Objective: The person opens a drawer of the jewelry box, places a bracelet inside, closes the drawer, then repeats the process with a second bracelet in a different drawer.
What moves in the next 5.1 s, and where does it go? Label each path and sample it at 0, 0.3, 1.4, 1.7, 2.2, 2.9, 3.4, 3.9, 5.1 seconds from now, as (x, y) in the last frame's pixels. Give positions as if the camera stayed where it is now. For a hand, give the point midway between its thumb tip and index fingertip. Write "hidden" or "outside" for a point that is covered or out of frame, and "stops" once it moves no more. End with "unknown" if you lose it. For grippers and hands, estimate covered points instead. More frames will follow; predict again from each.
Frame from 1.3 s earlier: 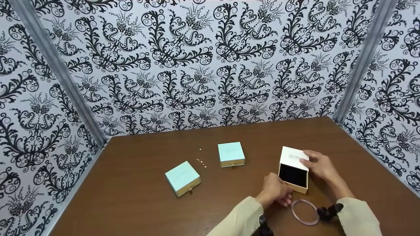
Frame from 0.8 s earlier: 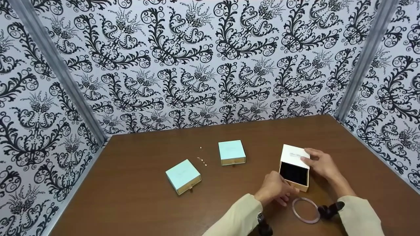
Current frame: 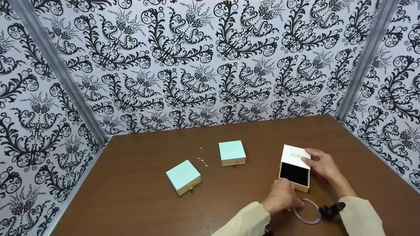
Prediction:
pale purple bangle bracelet: (306, 211) (306, 211) (295, 204) (293, 201) (296, 192) (296, 178) stops
left hand: (300, 204) (299, 205) (289, 197) (287, 193) (289, 186) (286, 174) (285, 171) (284, 168) (283, 164)

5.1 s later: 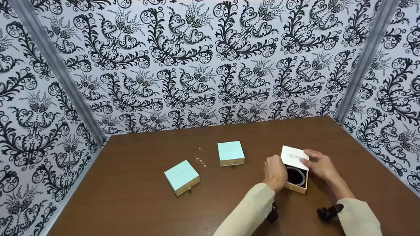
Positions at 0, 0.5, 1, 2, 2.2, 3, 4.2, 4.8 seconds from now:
left hand: (282, 165) (290, 173) (298, 186) (294, 192) (297, 192) (296, 190) (295, 183) (295, 179)

